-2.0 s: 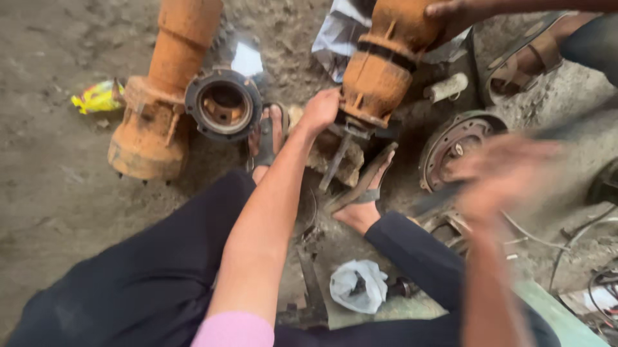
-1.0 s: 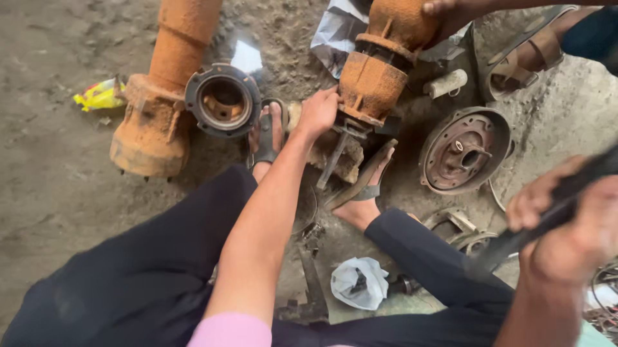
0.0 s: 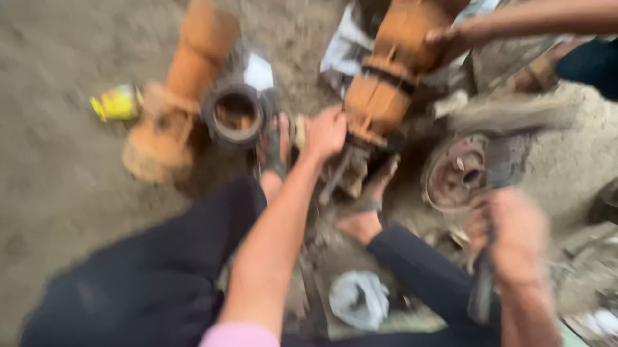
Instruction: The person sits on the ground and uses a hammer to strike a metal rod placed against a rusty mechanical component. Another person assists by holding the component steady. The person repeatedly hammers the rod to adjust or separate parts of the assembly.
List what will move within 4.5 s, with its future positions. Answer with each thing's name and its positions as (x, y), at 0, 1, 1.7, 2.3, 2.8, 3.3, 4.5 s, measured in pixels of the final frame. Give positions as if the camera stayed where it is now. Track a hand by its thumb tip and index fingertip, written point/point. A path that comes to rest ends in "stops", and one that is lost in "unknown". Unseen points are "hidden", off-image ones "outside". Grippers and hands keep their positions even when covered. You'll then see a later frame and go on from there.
steel hammer with black handle: (497, 178) (429, 184) (433, 186) (429, 213) (433, 215) (429, 213) (557, 161)
left hand: (344, 112)/(345, 105) (347, 115)/(343, 106) (350, 101)/(341, 115) (322, 140)/(311, 130) (300, 166)/(312, 139) (293, 164)/(312, 142) (337, 108)/(344, 105)
right hand: (506, 199)/(489, 210) (427, 187)/(417, 208) (438, 200)/(422, 213) (432, 225)/(416, 235) (435, 228)/(419, 238) (431, 225)/(417, 236) (530, 180)/(505, 183)

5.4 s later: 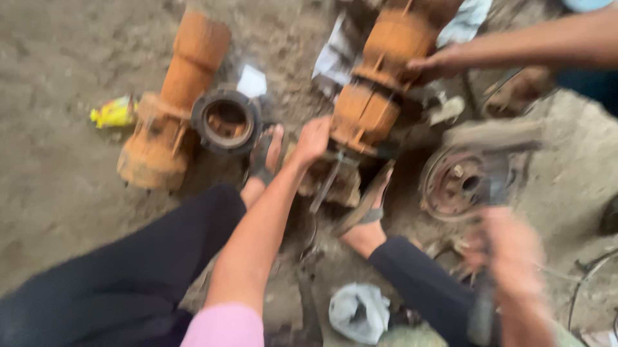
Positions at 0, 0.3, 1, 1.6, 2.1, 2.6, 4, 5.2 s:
steel hammer with black handle: (496, 185) (408, 167) (438, 202) (513, 185) (509, 181) (509, 190) (421, 183) (552, 194)
left hand: (331, 114)/(339, 113) (329, 123)/(335, 118) (333, 121)/(337, 117) (329, 123)/(332, 122) (329, 126)/(333, 122) (332, 127)/(333, 122) (343, 95)/(348, 112) (340, 113)/(344, 114)
right hand: (491, 211)/(476, 218) (425, 186)/(418, 203) (445, 216)/(439, 235) (509, 197)/(490, 206) (487, 201)/(474, 212) (494, 203)/(474, 212) (426, 203)/(418, 214) (527, 219)/(502, 225)

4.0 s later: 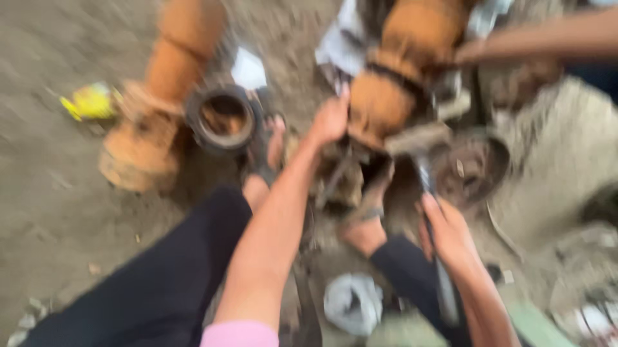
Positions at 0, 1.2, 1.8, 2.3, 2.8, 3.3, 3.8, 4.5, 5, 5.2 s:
steel hammer with black handle: (428, 181) (565, 202) (512, 201) (499, 201) (478, 201) (431, 174) (606, 197) (483, 150) (554, 155) (460, 167)
rusty pump assembly with protruding shaft: (394, 73) (392, 71) (395, 79) (396, 79) (397, 79) (407, 69) (413, 68) (414, 72) (416, 71) (410, 74)
left hand: (347, 83)/(350, 100) (344, 102)/(346, 103) (342, 119)/(345, 104) (348, 125)/(349, 109) (354, 129)/(348, 108) (358, 85)/(360, 90) (359, 77)/(362, 103) (356, 86)/(359, 112) (358, 87)/(357, 109) (352, 85)/(354, 97)
right hand: (432, 202)/(422, 212) (537, 226)/(510, 229) (468, 202)/(454, 206) (454, 201)/(445, 204) (479, 202)/(452, 209) (431, 194)/(422, 206) (585, 134)/(568, 144) (505, 168)/(497, 187) (507, 169)/(497, 179) (477, 194)/(475, 208)

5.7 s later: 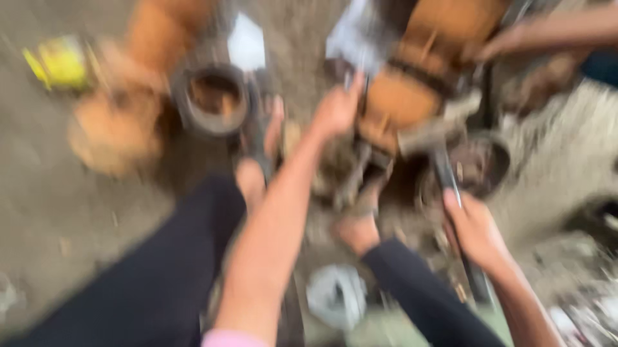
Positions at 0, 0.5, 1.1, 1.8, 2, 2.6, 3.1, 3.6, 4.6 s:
steel hammer with black handle: (446, 177) (439, 205) (387, 228) (360, 216) (373, 218) (457, 201) (521, 196) (615, 244) (563, 229)
rusty pump assembly with protruding shaft: (419, 69) (420, 70) (420, 71) (409, 74) (406, 71) (403, 71) (403, 74) (406, 70) (406, 75)
left hand: (361, 75)/(355, 100) (392, 107)/(387, 96) (394, 110)/(386, 100) (381, 107)/(373, 100) (375, 103)/(367, 105) (357, 73)/(351, 99) (353, 77)/(349, 98) (359, 76)/(358, 94) (358, 89)/(350, 104)
right hand: (448, 196)/(444, 216) (444, 220)/(423, 227) (390, 239)/(376, 245) (362, 231)/(349, 238) (377, 236)/(363, 243) (426, 211)/(438, 211) (448, 209)/(463, 195) (524, 243)/(536, 244) (505, 246)/(506, 240)

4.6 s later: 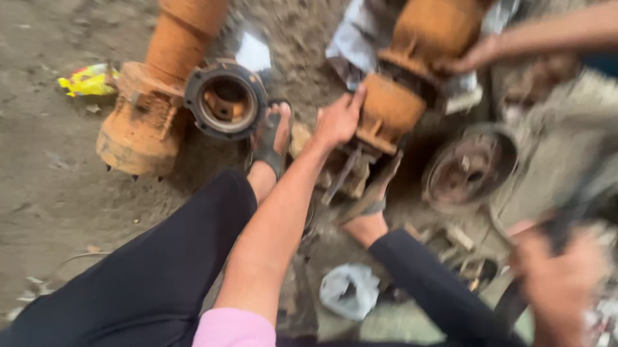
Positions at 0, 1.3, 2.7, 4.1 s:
steel hammer with black handle: (570, 214) (509, 200) (415, 220) (356, 235)
rusty pump assembly with protruding shaft: (408, 73) (405, 79) (408, 80) (425, 78)
left hand: (361, 89)/(355, 104) (360, 102)/(355, 113) (364, 102)/(353, 102) (331, 184)/(314, 174)
right hand: (512, 233)/(514, 228) (456, 208)/(469, 201) (392, 256)/(401, 251) (363, 228)/(362, 236)

